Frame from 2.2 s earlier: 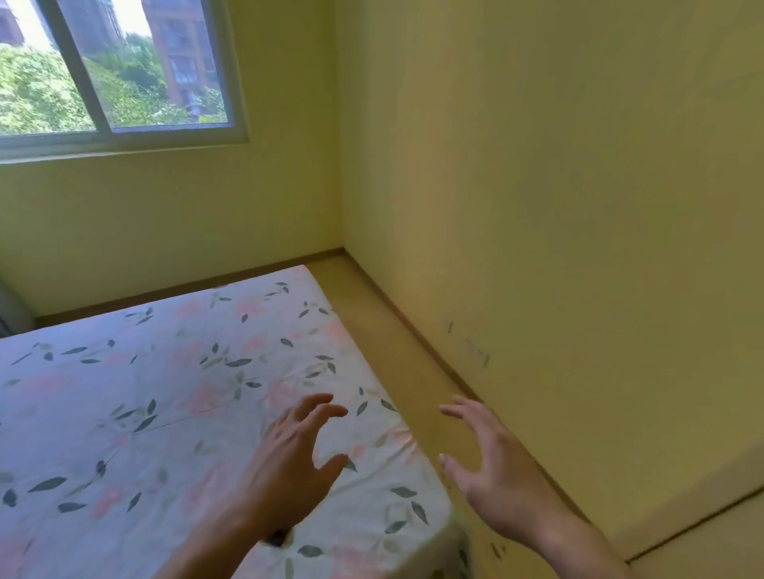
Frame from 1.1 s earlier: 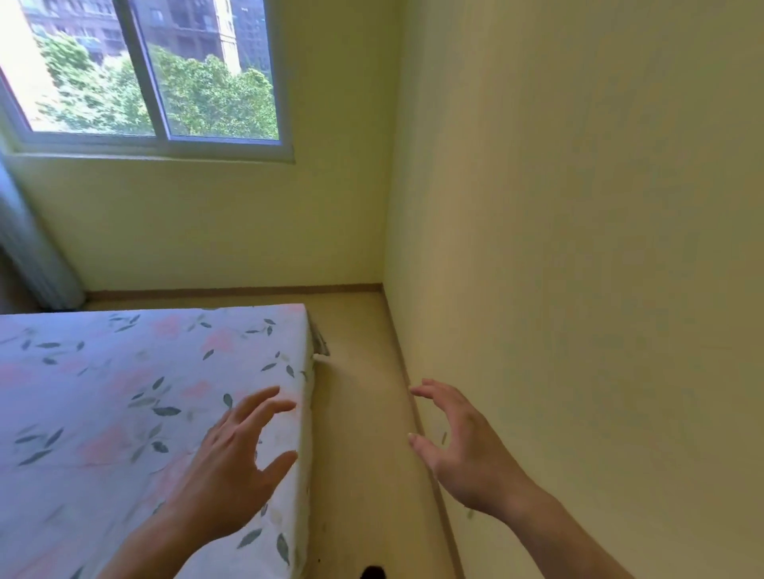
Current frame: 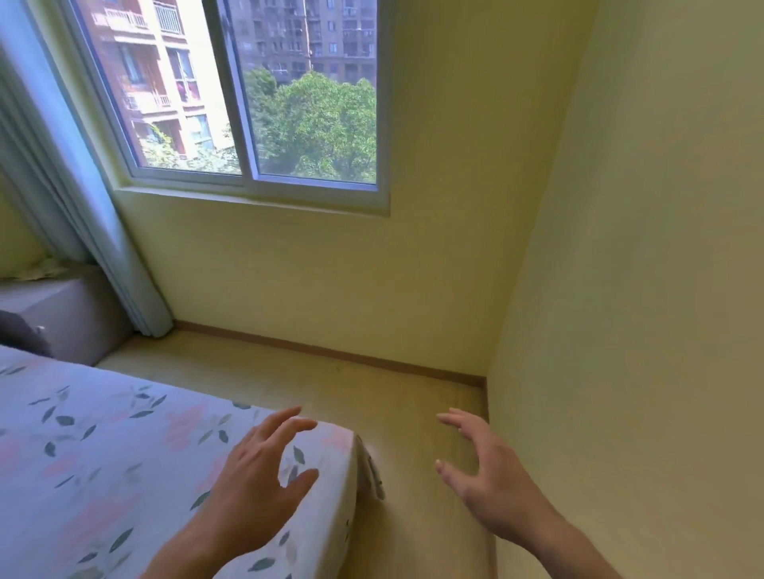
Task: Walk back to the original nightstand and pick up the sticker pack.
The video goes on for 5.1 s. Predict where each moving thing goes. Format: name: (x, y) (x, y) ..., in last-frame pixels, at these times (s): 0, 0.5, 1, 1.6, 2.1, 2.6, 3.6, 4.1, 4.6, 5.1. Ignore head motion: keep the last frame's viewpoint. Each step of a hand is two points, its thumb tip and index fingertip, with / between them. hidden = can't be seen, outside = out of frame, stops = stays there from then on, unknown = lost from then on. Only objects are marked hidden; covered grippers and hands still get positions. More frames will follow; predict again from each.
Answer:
bunch of clear sticker packs: hidden hidden hidden hidden hidden hidden hidden (6, 245) (14, 264) (12, 263)
bunch of beige sticker packs: hidden hidden hidden hidden hidden hidden hidden (21, 245) (28, 262) (31, 260)
left hand: (322, 474)/(321, 428) (308, 325)/(300, 304) (325, 236)/(318, 224) (229, 230)/(213, 222) (149, 203)/(136, 197) (86, 191)/(72, 185) (7, 217)/(2, 219) (16, 247)/(6, 253) (28, 262)/(10, 273) (18, 270)/(13, 270)
right hand: (435, 470)/(437, 420) (370, 296)/(365, 272) (354, 234)/(347, 220) (255, 204)/(242, 195) (180, 192)/(167, 185) (115, 184)/(103, 178) (29, 211)/(25, 210) (37, 243)/(39, 244) (34, 263)/(35, 261) (39, 264)/(40, 259)

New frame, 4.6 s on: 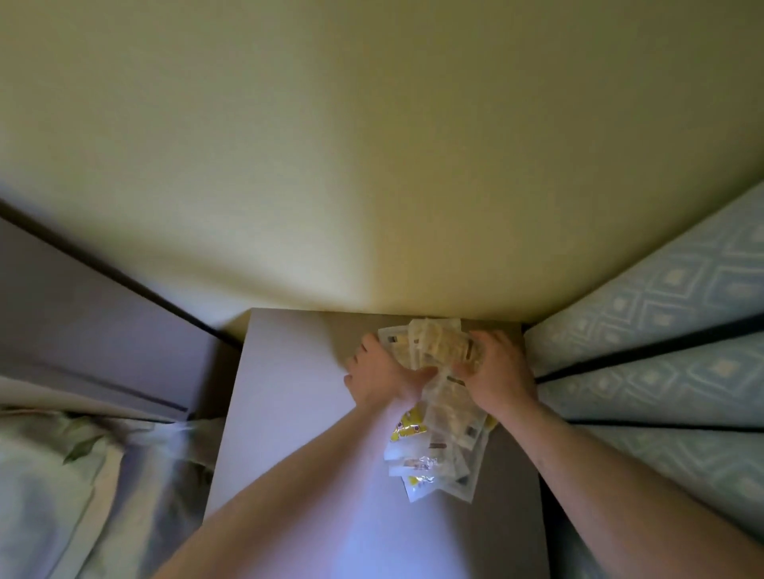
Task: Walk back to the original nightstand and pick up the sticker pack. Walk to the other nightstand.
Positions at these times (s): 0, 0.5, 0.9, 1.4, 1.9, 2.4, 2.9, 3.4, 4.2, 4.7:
bunch of clear sticker packs: (403, 346) (391, 362) (360, 410) (381, 419) (371, 416) (388, 431) (310, 508) outside hidden hidden
bunch of beige sticker packs: (445, 345) (447, 368) (454, 412) (437, 446) (474, 474) (488, 511) outside outside hidden hidden
left hand: (439, 363)/(379, 346) (389, 375)/(369, 387) (348, 417)/(333, 436) (378, 424)/(372, 440) (359, 418)/(350, 426) (371, 413)/(363, 408) (285, 504)/(290, 494) outside unknown
right hand: (451, 364)/(467, 337) (450, 393)/(472, 372) (456, 430)/(463, 389) (433, 470)/(459, 433) (463, 500)/(478, 488) (472, 530)/(495, 515) outside outside unknown

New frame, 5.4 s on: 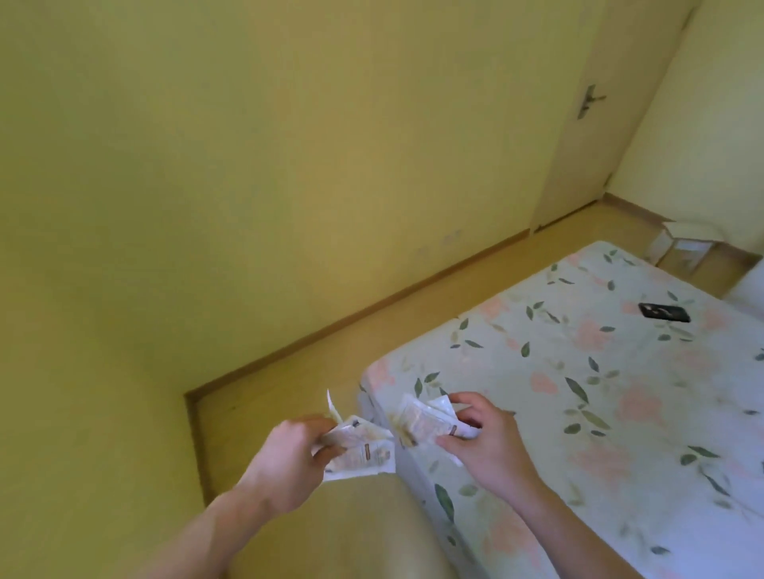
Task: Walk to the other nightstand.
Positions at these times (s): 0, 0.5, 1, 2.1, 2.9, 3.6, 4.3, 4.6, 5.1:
bunch of clear sticker packs: (359, 449) (282, 296) (331, 210) (488, 146) (580, 109) (673, 101) outside outside outside
bunch of beige sticker packs: (430, 421) (338, 286) (367, 215) (502, 167) (599, 113) (689, 117) outside outside outside
left hand: (339, 450)/(329, 456) (264, 297)/(259, 301) (318, 207)/(320, 208) (485, 142)/(488, 143) (578, 105)/(584, 104) (669, 98)/(674, 97) outside outside outside
right hand: (443, 446)/(449, 409) (346, 298)/(349, 275) (368, 221)/(380, 210) (501, 168)/(509, 168) (598, 113)/(606, 114) (686, 117)/(696, 118) outside outside outside

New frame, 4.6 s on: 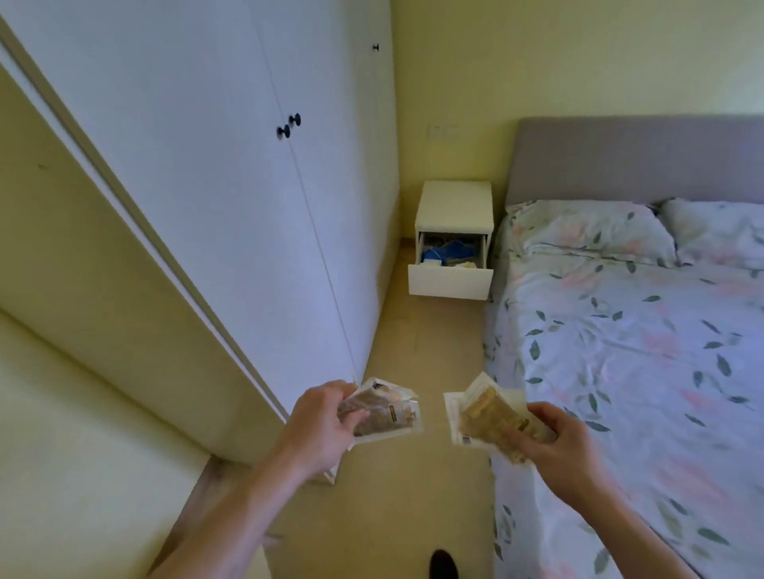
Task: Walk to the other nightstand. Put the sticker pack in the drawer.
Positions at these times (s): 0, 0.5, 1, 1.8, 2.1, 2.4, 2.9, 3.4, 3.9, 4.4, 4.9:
bunch of clear sticker packs: (382, 411) (433, 270) (430, 216) (446, 207) (445, 222) (442, 234) (432, 256) (433, 258) (433, 256) (436, 259) (445, 226)
bunch of beige sticker packs: (493, 418) (510, 284) (490, 212) (486, 197) (476, 217) (467, 235) (462, 254) (460, 251) (463, 255) (464, 251) (468, 225)
left hand: (365, 413)/(365, 412) (422, 268)/(423, 264) (425, 212)/(425, 210) (442, 204)/(444, 205) (442, 220)/(441, 221) (439, 233)/(440, 233) (427, 254)/(426, 255) (424, 258)/(423, 257) (428, 254)/(426, 254) (426, 258)/(429, 253) (439, 229)/(441, 227)
right hand: (499, 430)/(508, 422) (517, 293)/(520, 287) (496, 218)/(498, 213) (489, 202)/(490, 201) (479, 220)/(480, 221) (473, 237)/(472, 239) (474, 259)/(472, 259) (467, 258)/(461, 251) (460, 262)/(456, 260) (465, 257)/(461, 256) (477, 228)/(476, 228)

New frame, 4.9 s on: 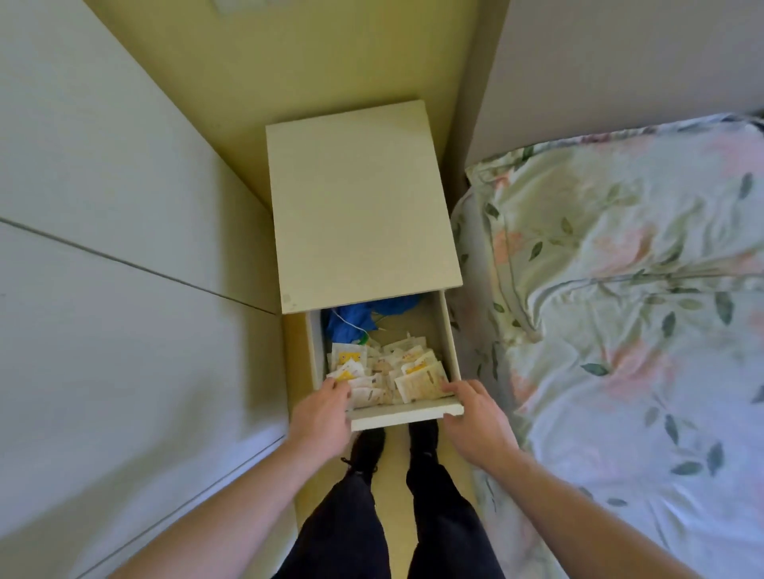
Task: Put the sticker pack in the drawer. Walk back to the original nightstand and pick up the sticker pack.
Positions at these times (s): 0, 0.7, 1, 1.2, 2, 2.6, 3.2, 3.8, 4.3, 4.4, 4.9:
left hand: (349, 415)/(352, 390) outside outside unknown
right hand: (451, 414)/(442, 385) outside unknown

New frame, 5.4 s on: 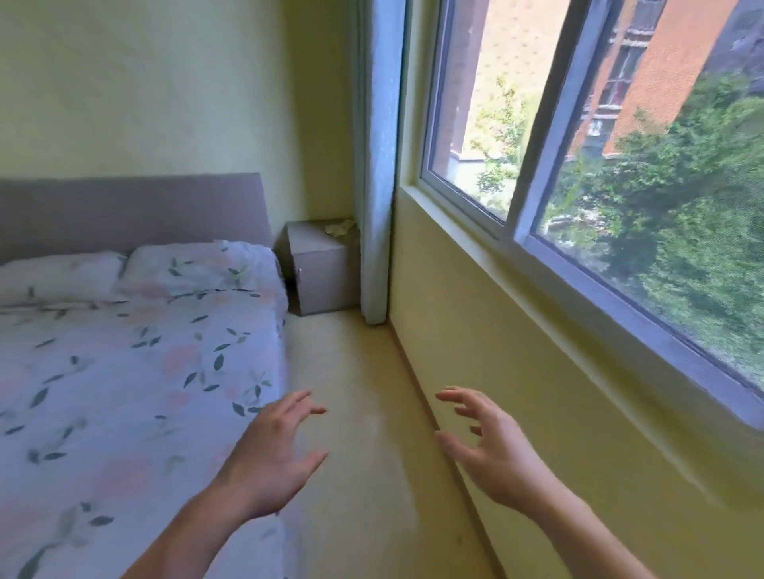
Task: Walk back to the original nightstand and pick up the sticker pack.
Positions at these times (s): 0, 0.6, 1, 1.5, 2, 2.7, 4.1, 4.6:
white and yellow sticker packs: (335, 230) (335, 230) (335, 230) (335, 230) (335, 230) (335, 230) (309, 230) (300, 226)
left hand: (327, 445)/(328, 407) (319, 270)/(317, 254) (322, 218)/(320, 208) (291, 194)/(287, 189) (299, 195)/(298, 194) (323, 205)/(321, 206) (310, 227)/(307, 226) (300, 223)/(298, 222)
right hand: (436, 434)/(432, 391) (375, 263)/(371, 246) (359, 216)/(357, 205) (324, 185)/(321, 176) (328, 186)/(329, 183) (340, 197)/(342, 196) (338, 227)/(344, 228) (333, 228)/(339, 233)

